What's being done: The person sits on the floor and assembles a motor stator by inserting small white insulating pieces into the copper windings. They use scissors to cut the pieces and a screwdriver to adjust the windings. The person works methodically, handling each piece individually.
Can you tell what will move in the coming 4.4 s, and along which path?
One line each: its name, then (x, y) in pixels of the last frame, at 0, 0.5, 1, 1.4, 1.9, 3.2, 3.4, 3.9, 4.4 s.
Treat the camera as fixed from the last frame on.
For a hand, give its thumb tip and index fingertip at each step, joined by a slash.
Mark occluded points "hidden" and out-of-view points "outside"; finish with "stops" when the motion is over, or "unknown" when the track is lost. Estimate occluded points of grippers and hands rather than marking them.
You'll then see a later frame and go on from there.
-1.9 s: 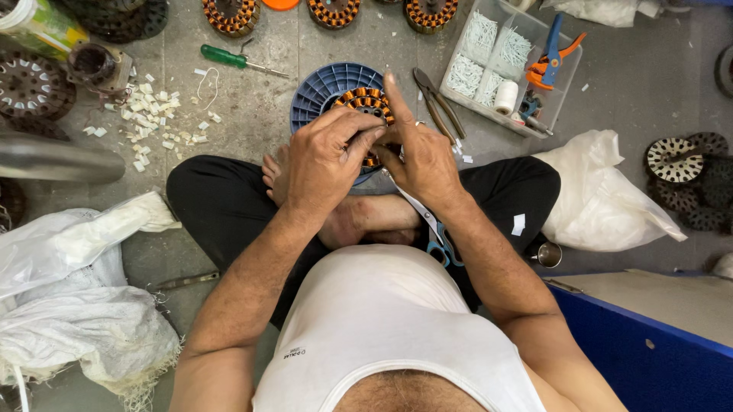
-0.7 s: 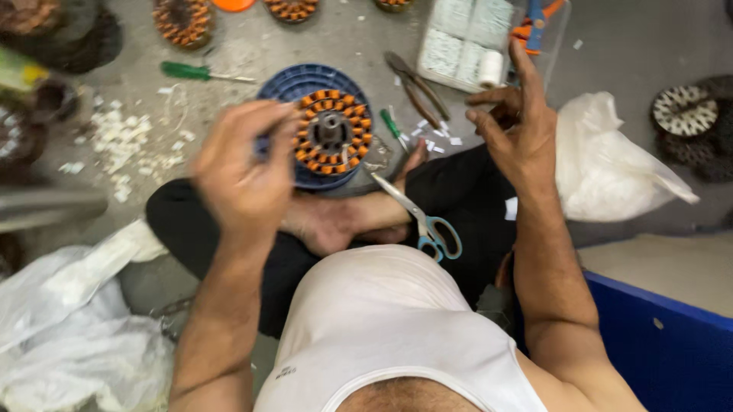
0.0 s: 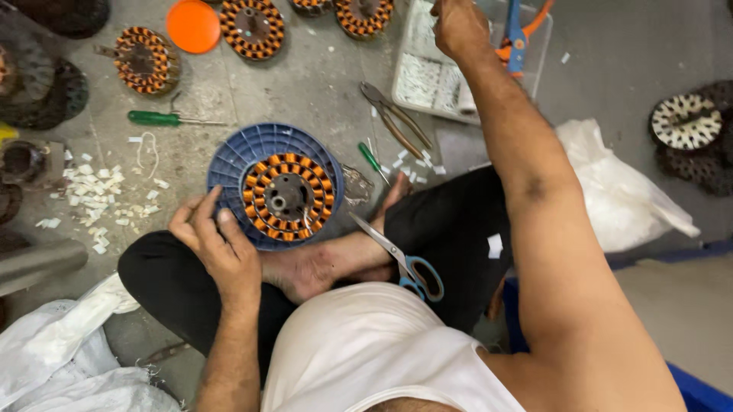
blue-handled scissors: (403, 261) (403, 261) (403, 261) (403, 261) (403, 261) (415, 245) (407, 261) (403, 269) (424, 259)
thin white insulating sleeve: hidden hidden (446, 6) (403, 155) (345, 228) (346, 255) (347, 262) (349, 266) (350, 256)
left hand: (225, 211)/(216, 190) (212, 212)/(216, 188) (237, 225)/(235, 217) (300, 226)/(288, 217) (304, 249)/(293, 242) (347, 263)/(346, 249) (353, 266)/(356, 252) (357, 271)/(360, 256) (347, 266)/(346, 252)
right hand: (436, 22)/(436, 10) (440, 13)/(429, 5) (447, 14)/(456, 3) (402, 167)/(405, 128) (347, 237)/(349, 172) (412, 274)/(417, 223) (403, 302)/(413, 237) (401, 296)/(406, 244) (416, 289)/(426, 227)

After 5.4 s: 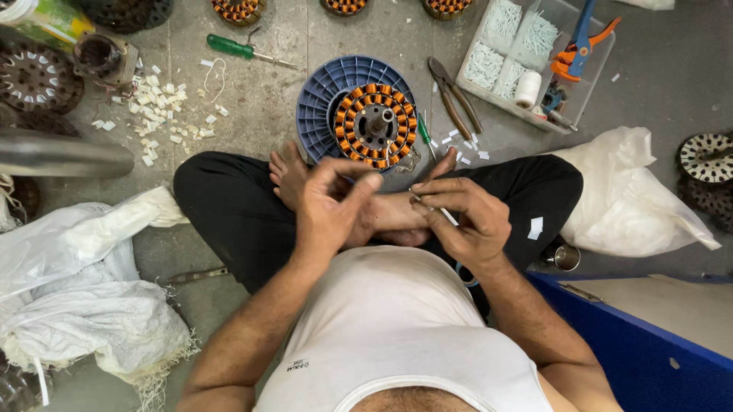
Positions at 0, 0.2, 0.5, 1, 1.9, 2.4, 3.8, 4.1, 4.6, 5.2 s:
thin white insulating sleeve: (417, 199) (430, 188) (430, 184) (422, 160) (416, 130) (416, 128) (415, 124) (418, 123) (410, 126) (416, 123)
left hand: (380, 177)/(369, 165) (377, 169)/(364, 151) (383, 157)/(374, 144) (391, 155)/(391, 138) (398, 149)/(398, 136) stops
right hand: (421, 203)/(426, 197) (428, 193)/(438, 171) (428, 196)/(448, 182) (433, 175)/(440, 164) (415, 141)/(426, 107) (412, 140)/(422, 107) (412, 136)/(423, 105) (413, 135)/(425, 106) (405, 138)/(415, 109) (412, 135)/(425, 106)

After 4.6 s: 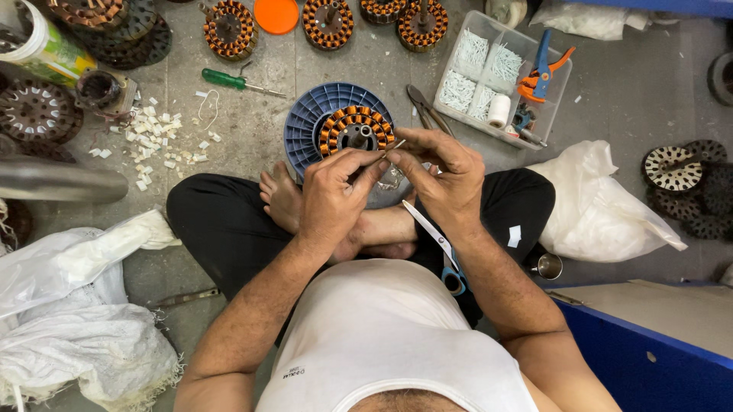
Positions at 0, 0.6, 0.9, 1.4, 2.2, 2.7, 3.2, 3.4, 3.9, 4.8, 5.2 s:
thin white insulating sleeve: (396, 145) (402, 143) (395, 145) (382, 153) hidden hidden (357, 167) (364, 169) stops
left hand: (386, 165)/(383, 154) (386, 165)/(383, 154) (384, 165)/(382, 153) (375, 168)/(373, 157) (365, 154)/(364, 143) (365, 153)/(363, 143) (356, 143)/(353, 135) (344, 131)/(342, 127) (345, 120)/(348, 119) (361, 174)/(354, 165) (363, 169)/(355, 164)
right hand: (393, 157)/(401, 130) (399, 154)/(409, 127) (392, 156)/(400, 131) (380, 161)/(400, 111) (359, 170)/(375, 103) (361, 170)/(382, 102) (365, 170)/(384, 121) (371, 179)/(371, 164) (365, 188)/(365, 163) (371, 184)/(373, 166) (370, 184)/(376, 166)

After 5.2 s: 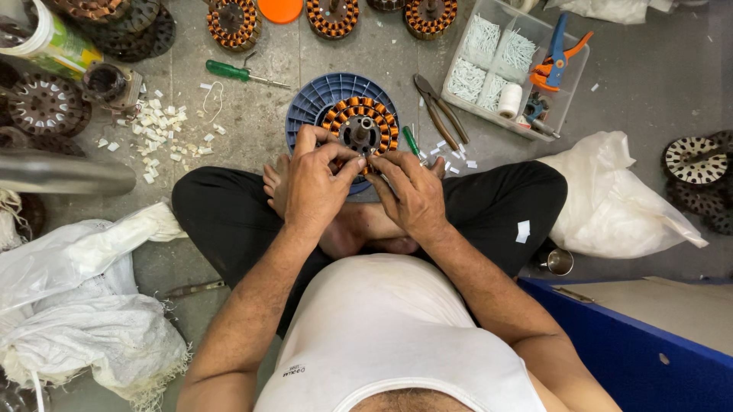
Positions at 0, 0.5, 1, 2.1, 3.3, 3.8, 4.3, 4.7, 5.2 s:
copper-wound stator: hidden hidden hidden hidden outside outside outside outside (289, 75)
left hand: (363, 161)/(355, 157) (368, 164)/(359, 157) (374, 157)/(364, 148) (279, 153)/(271, 139) (284, 124)/(273, 119) (285, 128)/(275, 121) (286, 123)/(275, 117) (284, 122)/(276, 119) (266, 149)/(262, 144)
right hand: (370, 176)/(376, 158) (379, 183)/(384, 162) (429, 211)/(437, 192) (425, 183)/(436, 153) unknown

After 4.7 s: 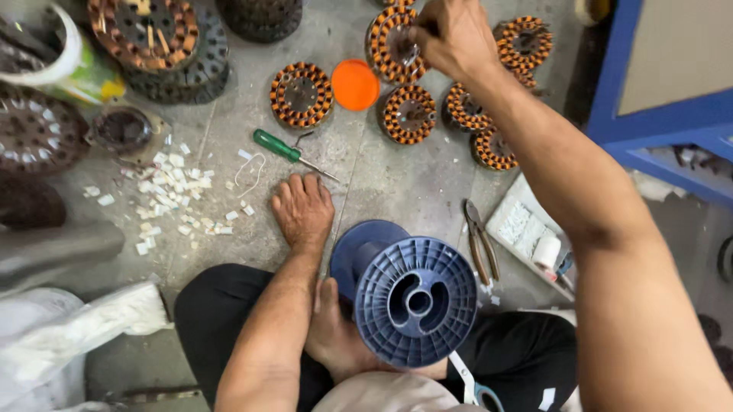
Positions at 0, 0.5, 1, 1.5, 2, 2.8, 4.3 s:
copper-wound stator: (400, 45) (504, 350) (474, 342) (448, 306) (444, 293) (429, 267) (429, 267)
left hand: (322, 184)/(314, 180) (288, 201)/(285, 194) (367, 307)/(365, 298) (409, 328)/(407, 309) (417, 322)/(413, 301) (435, 327)/(433, 320) (432, 302)/(433, 286)
right hand: (416, 33)/(420, 27) (481, 276)/(480, 253) (466, 306)/(462, 287) (450, 292)/(454, 278) (468, 306)/(472, 268) (446, 321)/(450, 305) (455, 316)/(467, 309)

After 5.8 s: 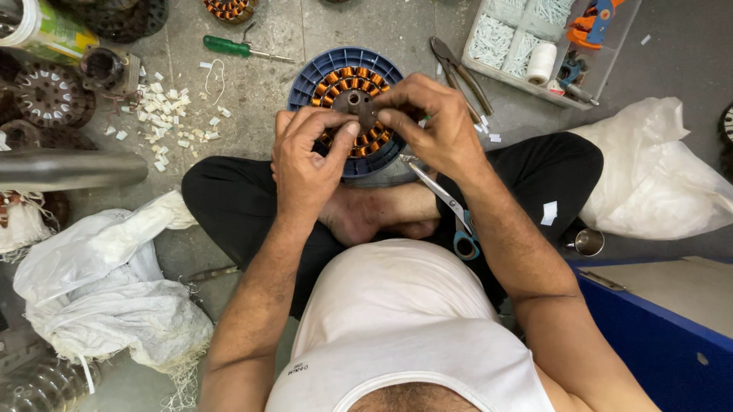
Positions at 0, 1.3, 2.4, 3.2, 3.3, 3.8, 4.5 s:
left hand: (355, 127)/(351, 121) (371, 133)/(365, 123) (367, 137)/(358, 127) (366, 132)/(358, 127) (363, 132)/(355, 127) (324, 118)/(324, 109) (368, 131)/(368, 116)
right hand: (377, 118)/(377, 103) (372, 126)/(370, 113) (367, 113)/(373, 107) (396, 99)/(403, 95) (397, 99)/(402, 95) (428, 74)/(428, 71) (422, 133)/(431, 114)

